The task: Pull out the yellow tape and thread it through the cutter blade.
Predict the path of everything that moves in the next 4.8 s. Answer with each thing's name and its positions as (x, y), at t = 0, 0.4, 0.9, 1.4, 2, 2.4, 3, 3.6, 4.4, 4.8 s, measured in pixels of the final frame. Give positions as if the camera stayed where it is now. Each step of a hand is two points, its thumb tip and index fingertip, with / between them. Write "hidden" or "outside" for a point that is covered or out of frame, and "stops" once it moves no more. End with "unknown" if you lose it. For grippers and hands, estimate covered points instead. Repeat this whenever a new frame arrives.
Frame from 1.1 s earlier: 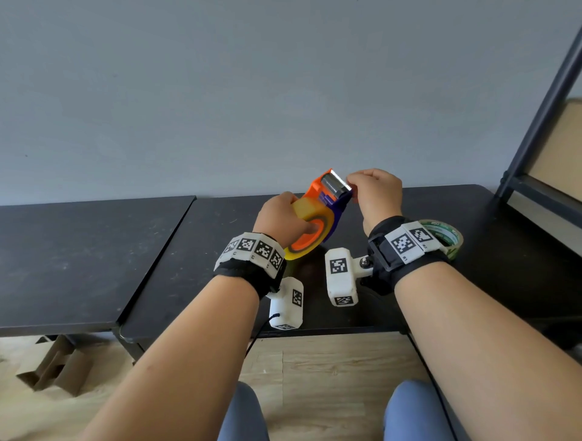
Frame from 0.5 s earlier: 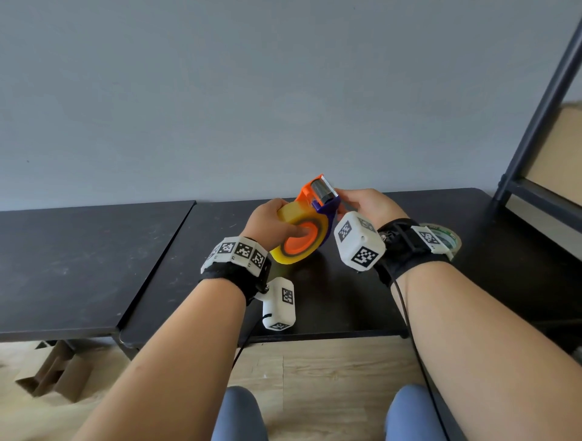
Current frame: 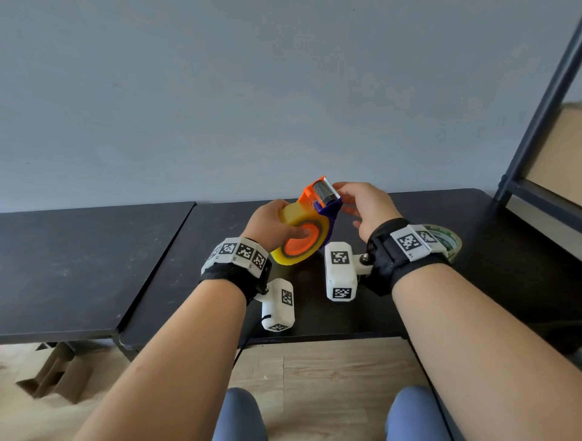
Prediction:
left hand: (311, 230)/(296, 212) (307, 228)/(294, 212) (307, 229)/(295, 213) (308, 228)/(296, 213) (309, 229)/(296, 211) (309, 230)/(297, 210) (310, 233)/(298, 213) (307, 233)/(298, 218) (308, 228)/(305, 214) (310, 232)/(309, 214)
right hand: (341, 194)/(333, 185) (335, 197)/(322, 194) (335, 202)/(332, 200) (342, 159)/(330, 180) (354, 163)/(338, 184) (338, 171)/(339, 177) (348, 183)/(347, 189) (332, 195)/(327, 191) (331, 180)/(328, 185) (330, 197)/(325, 211)

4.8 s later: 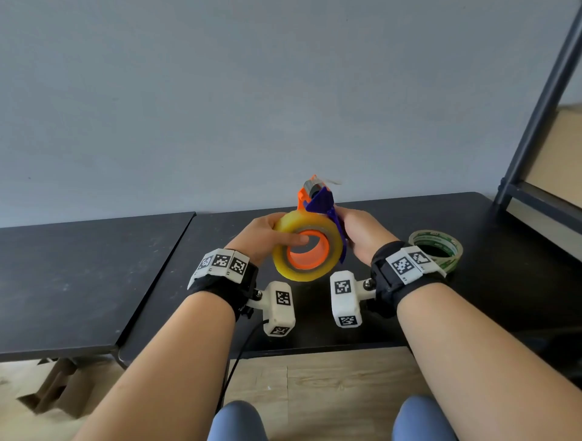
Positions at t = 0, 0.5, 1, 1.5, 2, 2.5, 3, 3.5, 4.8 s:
orange and blue tape dispenser with yellow tape: (312, 233) (315, 219) (321, 211) (314, 218) (310, 218) (303, 227) (312, 238) (313, 237) (329, 236)
green patterned tape roll: (436, 250) (436, 250) (436, 250) (436, 250) (436, 250) (436, 250) (436, 250) (436, 250) (394, 238)
left hand: (309, 242)/(308, 224) (305, 222)/(293, 191) (314, 184)/(304, 173) (288, 199)/(282, 188) (279, 195)/(280, 204) (272, 224)/(273, 238) (275, 253)/(283, 257) (270, 259)/(279, 261) (327, 247)/(336, 226)
right hand: (329, 206)/(324, 221) (337, 199)/(324, 204) (341, 190)/(330, 208) (322, 194)/(323, 212) (319, 194)/(324, 219) (311, 231)/(315, 220) (323, 246)/(319, 227) (325, 250)/(318, 231) (383, 242)/(373, 234)

